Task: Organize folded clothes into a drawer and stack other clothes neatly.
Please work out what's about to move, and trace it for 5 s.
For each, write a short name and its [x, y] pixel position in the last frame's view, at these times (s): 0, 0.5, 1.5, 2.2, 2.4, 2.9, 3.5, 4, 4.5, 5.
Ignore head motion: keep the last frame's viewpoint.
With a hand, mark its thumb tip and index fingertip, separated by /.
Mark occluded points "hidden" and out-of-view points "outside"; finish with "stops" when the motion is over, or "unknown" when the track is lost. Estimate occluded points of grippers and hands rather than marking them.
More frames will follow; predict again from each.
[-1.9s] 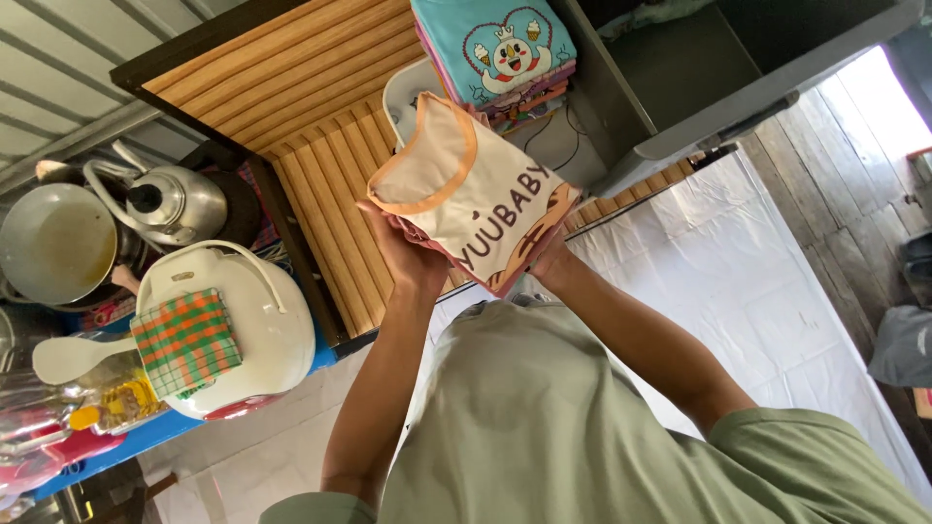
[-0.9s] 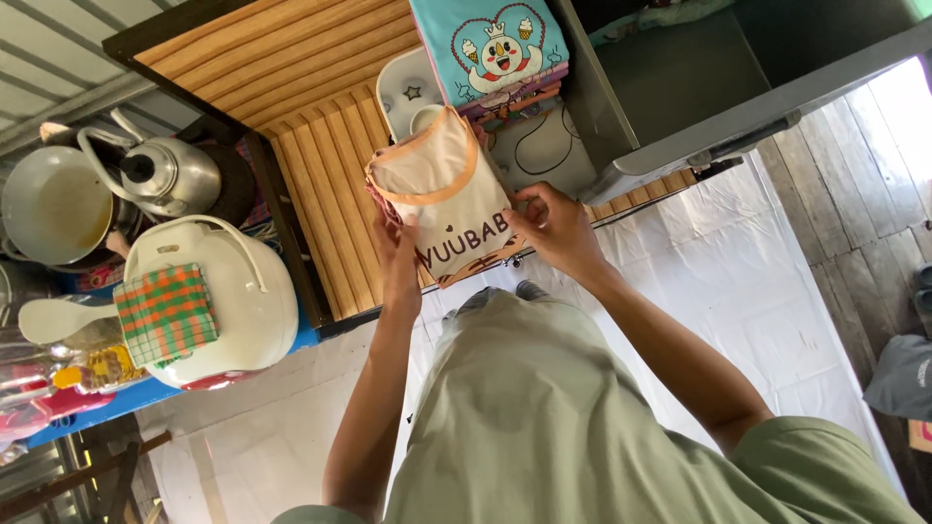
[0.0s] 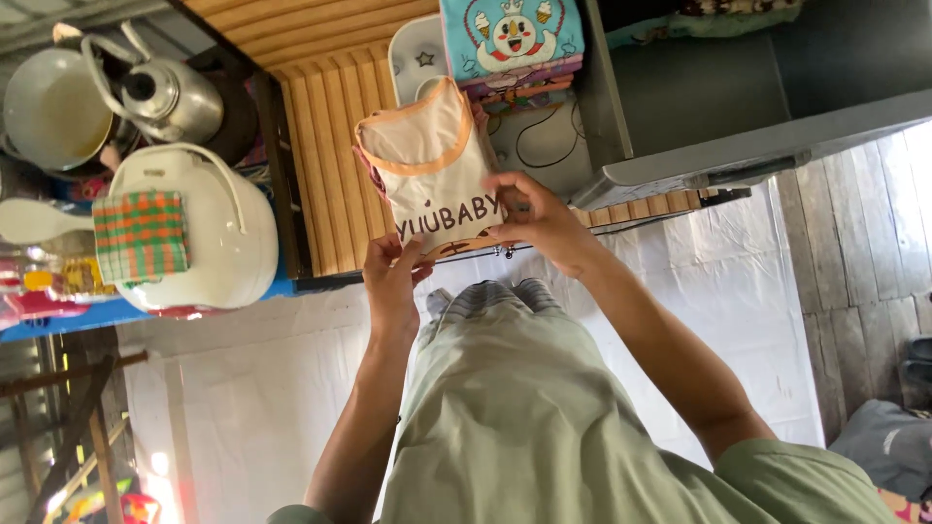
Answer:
cream YUUBABY shirt with orange collar: [433, 172] [429, 174] [293, 236] [370, 223] [369, 228] [353, 206] [360, 218] [352, 214] [362, 217] [362, 218]
left hand: [414, 237]/[404, 243] [403, 240]/[396, 222] [276, 261]/[272, 213] [353, 242]/[334, 219] [344, 239]/[335, 223] [350, 229]/[331, 202] [323, 190]/[322, 177] [315, 185]/[319, 175] [320, 186]/[319, 181] [322, 189]/[324, 191]
right hand: [492, 233]/[485, 189] [462, 201]/[451, 167] [319, 256]/[296, 195] [388, 249]/[392, 214] [400, 248]/[404, 227] [376, 224]/[378, 204] [381, 184]/[385, 178] [369, 177]/[374, 172] [387, 183]/[395, 180] [384, 186]/[392, 188]

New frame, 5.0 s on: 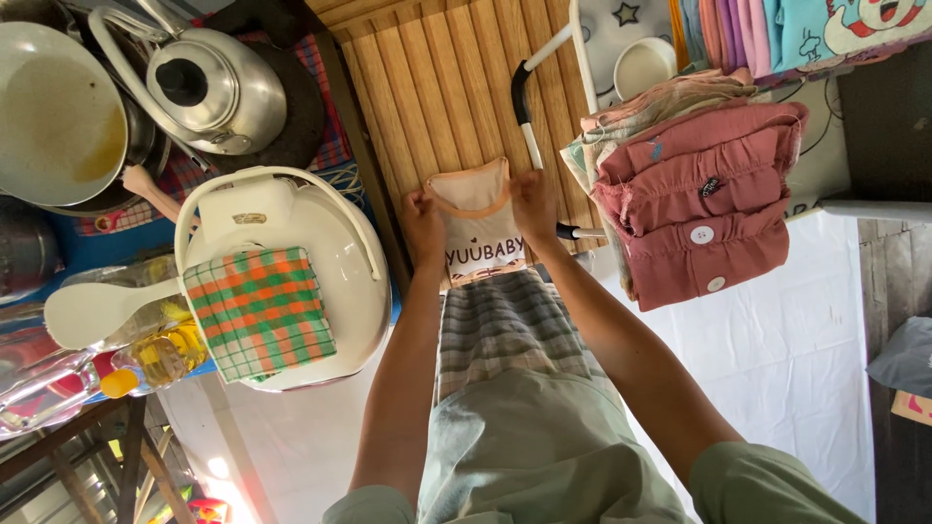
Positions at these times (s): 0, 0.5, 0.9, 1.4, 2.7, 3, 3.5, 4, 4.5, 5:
cream YUUBABY shirt with orange collar: [478, 223] [477, 223] [533, 278] stops
folded stack with maroon buttoned top: [700, 202] [700, 202] [700, 202] [700, 202] [675, 206] [684, 210] [713, 221] [694, 211] [707, 231] [721, 276]
left hand: [429, 193]/[428, 193] [453, 214]/[433, 195] [493, 247]/[491, 233] [577, 258]/[578, 250] [646, 310]/[612, 271] [656, 302]/[651, 269] [752, 272]/[698, 215] [701, 264]/[694, 217] [733, 314]/[697, 221] [778, 345]/[769, 210]
right hand: [508, 183]/[518, 184] [502, 223]/[505, 203] [594, 329]/[586, 318] [713, 345]/[727, 297] [763, 315]/[772, 260] [763, 312]/[768, 261] [769, 327]/[801, 263] [758, 270]/[732, 281] [848, 218]/[750, 218] outside/[821, 194]

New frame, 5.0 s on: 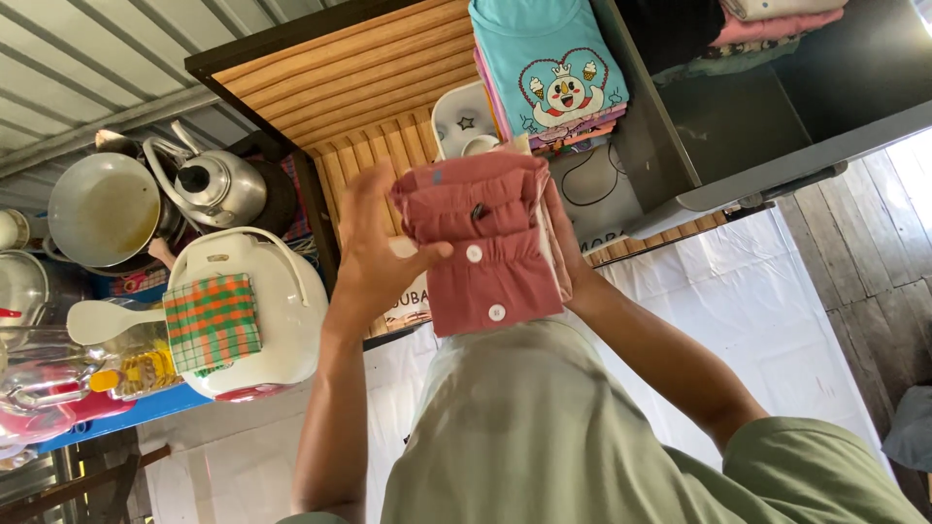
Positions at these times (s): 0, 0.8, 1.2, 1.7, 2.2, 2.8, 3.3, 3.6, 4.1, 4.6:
folded stack with maroon buttoned top: [481, 240] [504, 257] [503, 250] [493, 225] [504, 179] [437, 241] [360, 227] [369, 230] [359, 191] [365, 174]
left hand: [451, 248]/[393, 161] [499, 248]/[490, 174] [504, 216]/[488, 169] [464, 183]/[423, 152] [451, 265]/[442, 233] [339, 251]/[404, 220] [328, 230]/[325, 206] [344, 227]/[339, 212] [339, 189]/[333, 180] [338, 172]/[329, 163]
right hand: [546, 168]/[473, 167] [536, 187]/[485, 191] [534, 191]/[488, 185] [552, 180]/[487, 182] [559, 155]/[489, 147] [469, 198]/[417, 207] [367, 221]/[384, 185] [375, 231]/[390, 203] [392, 205]/[397, 175] [397, 188]/[408, 157]

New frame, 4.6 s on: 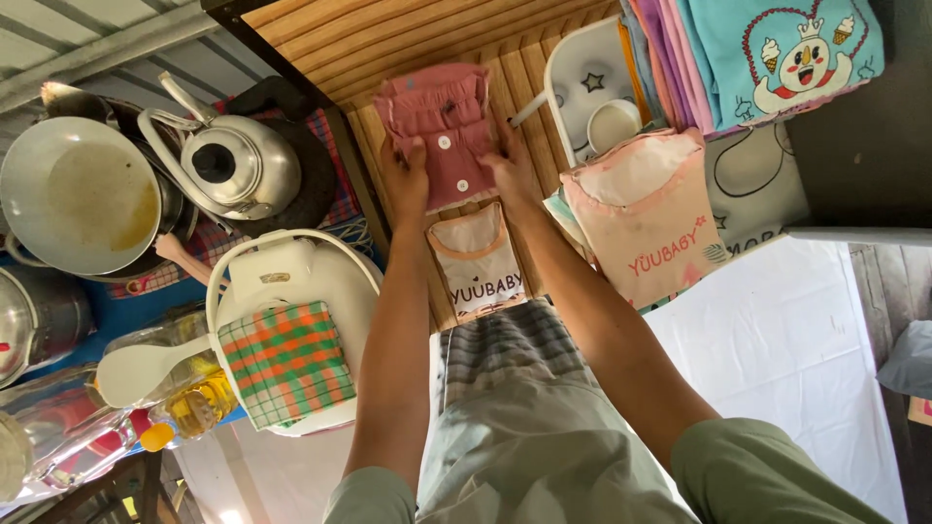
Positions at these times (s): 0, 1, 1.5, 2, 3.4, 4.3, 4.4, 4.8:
folded stack with pink YUUBABY shirt: [647, 217] [647, 217] [647, 217] [664, 220] [677, 241] [672, 262] [659, 256] [649, 256]
left hand: [418, 141]/[397, 125] [450, 205]/[445, 202] [583, 298]/[576, 281] [643, 293]/[630, 302] [650, 280]/[619, 250] [610, 256]/[598, 248] [594, 241]/[572, 241] [617, 241]/[616, 220]
right hand: [485, 158]/[496, 115] [497, 244]/[500, 225] [680, 270]/[671, 259] [763, 273]/[769, 259] [756, 261]/[720, 206] [737, 251]/[709, 203] [725, 243]/[714, 193] [698, 238]/[699, 213]

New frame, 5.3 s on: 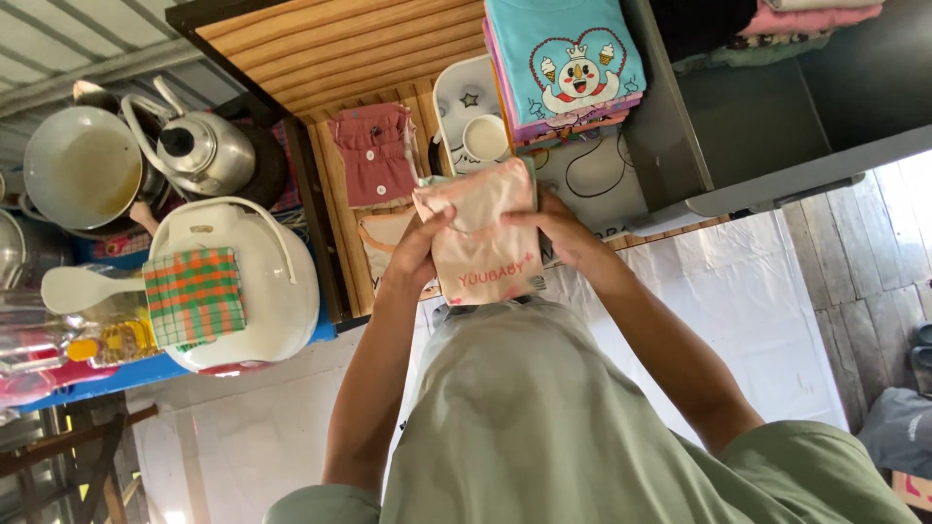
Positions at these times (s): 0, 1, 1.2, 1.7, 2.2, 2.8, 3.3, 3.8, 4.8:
folded stack with pink YUUBABY shirt: [482, 233] [519, 211] [510, 214] [508, 216] [508, 210] [514, 213] [518, 204] [485, 235] [344, 249]
left hand: [449, 210]/[459, 192] [440, 199]/[402, 189] [441, 226]/[441, 232] [451, 213]/[442, 225] [450, 207]/[445, 207] [512, 227]/[501, 186] [467, 219]/[461, 218] [435, 258]/[441, 237] [296, 290]/[320, 272]
right hand: [507, 218]/[509, 188] [567, 198]/[586, 176] [541, 173]/[563, 160] [550, 172]/[568, 170] [562, 183]/[578, 185] [520, 209]/[529, 167] [553, 185]/[591, 171] [519, 217]/[555, 198] [353, 231]/[345, 171]

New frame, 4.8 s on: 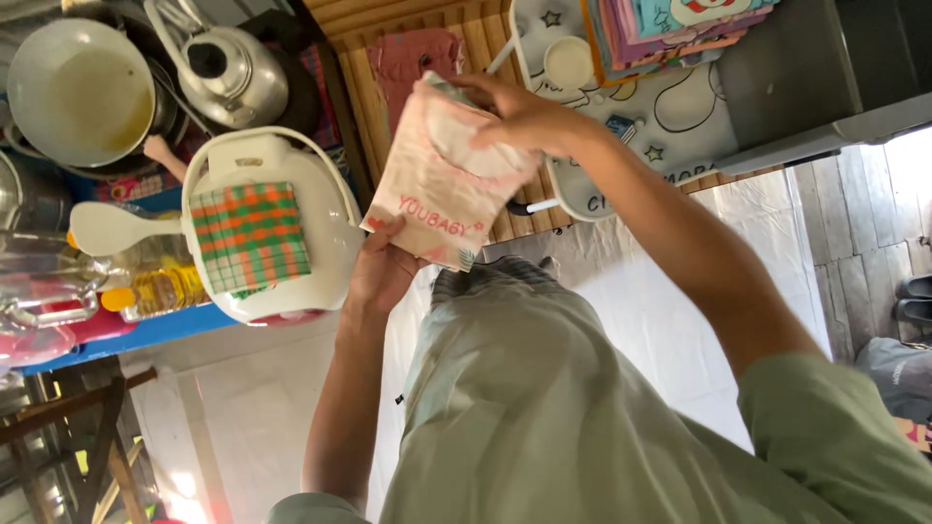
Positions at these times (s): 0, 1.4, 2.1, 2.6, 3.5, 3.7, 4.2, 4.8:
folded stack with pink YUUBABY shirt: [451, 172] [434, 190] [443, 181] [445, 182] [444, 188] [441, 191] [441, 191] [435, 182]
left hand: [397, 217]/[417, 199] [420, 235]/[416, 231] [408, 236]/[408, 222] [421, 198]/[411, 187] [430, 188]/[410, 180] [427, 187]/[413, 188] [424, 190]/[424, 192] [414, 193]/[400, 166]
right hand: [472, 148]/[456, 79] [432, 157]/[407, 128] [488, 214]/[497, 194] [475, 189]/[489, 169] [465, 184]/[469, 182] [457, 189]/[460, 166] [463, 188]/[456, 191] [466, 199]/[469, 158]

